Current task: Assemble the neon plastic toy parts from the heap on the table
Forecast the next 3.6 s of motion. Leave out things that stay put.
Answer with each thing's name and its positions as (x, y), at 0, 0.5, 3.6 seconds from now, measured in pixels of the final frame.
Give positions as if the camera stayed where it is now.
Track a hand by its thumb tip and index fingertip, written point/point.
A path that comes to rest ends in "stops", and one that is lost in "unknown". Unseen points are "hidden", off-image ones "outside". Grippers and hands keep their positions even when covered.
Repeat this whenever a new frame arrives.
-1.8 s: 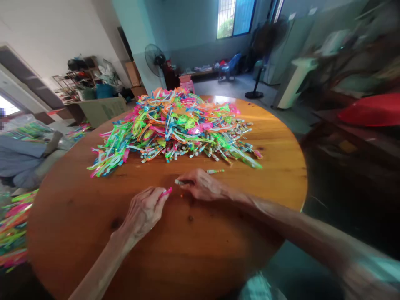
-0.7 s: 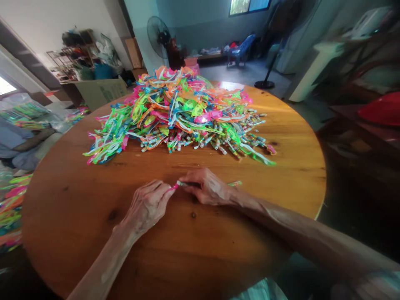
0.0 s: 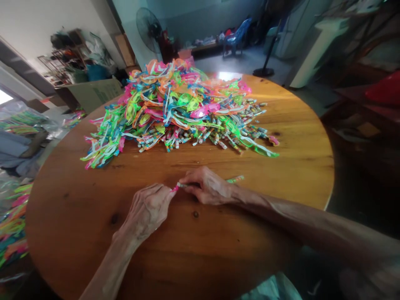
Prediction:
left hand: (172, 193)/(167, 202) (171, 193)/(167, 202) (185, 202)/(188, 201)

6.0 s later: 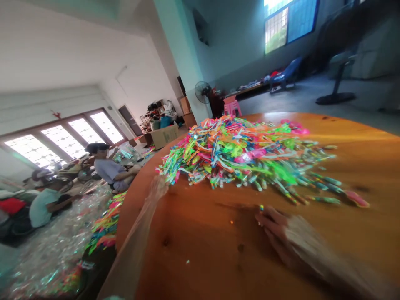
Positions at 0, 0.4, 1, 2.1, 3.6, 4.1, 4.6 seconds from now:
small patterned toy tube: (261, 209) (254, 222) hidden (227, 225) (224, 245) hidden hidden
green and white curved toy part: hidden hidden (193, 224) (210, 226) (201, 242) hidden hidden
right hand: (264, 228)/(250, 225) (262, 223)/(252, 225) (244, 255)/(231, 244) (234, 234)/(233, 236) (238, 266)/(232, 254) unknown

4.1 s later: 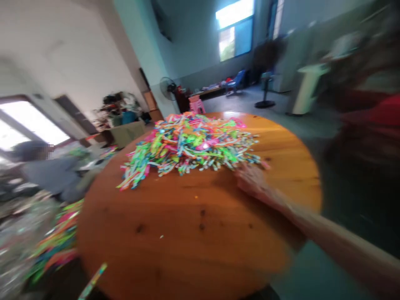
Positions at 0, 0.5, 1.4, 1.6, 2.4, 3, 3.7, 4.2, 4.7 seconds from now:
small patterned toy tube: hidden (228, 168) (219, 177) (215, 178) (199, 180) (199, 180) (201, 179) (200, 182) (192, 208)
small pink and yellow toy tube: hidden hidden hidden (170, 200) (171, 192) stops
orange plastic toy part: hidden hidden hidden hidden (167, 173) (167, 186) (174, 198) (180, 207) (184, 211)

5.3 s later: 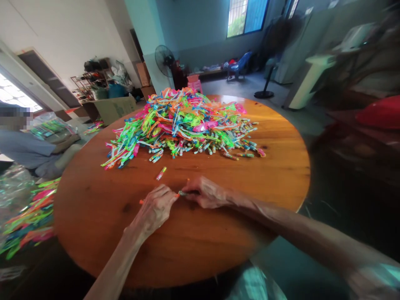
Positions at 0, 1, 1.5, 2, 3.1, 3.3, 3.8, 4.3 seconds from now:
small pink and yellow toy tube: (161, 173) hidden hidden hidden (175, 171) (177, 175) (177, 177) hidden
blue plastic toy part: hidden hidden hidden (118, 191) (165, 181) (170, 181) stops
right hand: (189, 197)/(186, 200) (170, 184)/(161, 181) (172, 183)/(167, 182) unknown

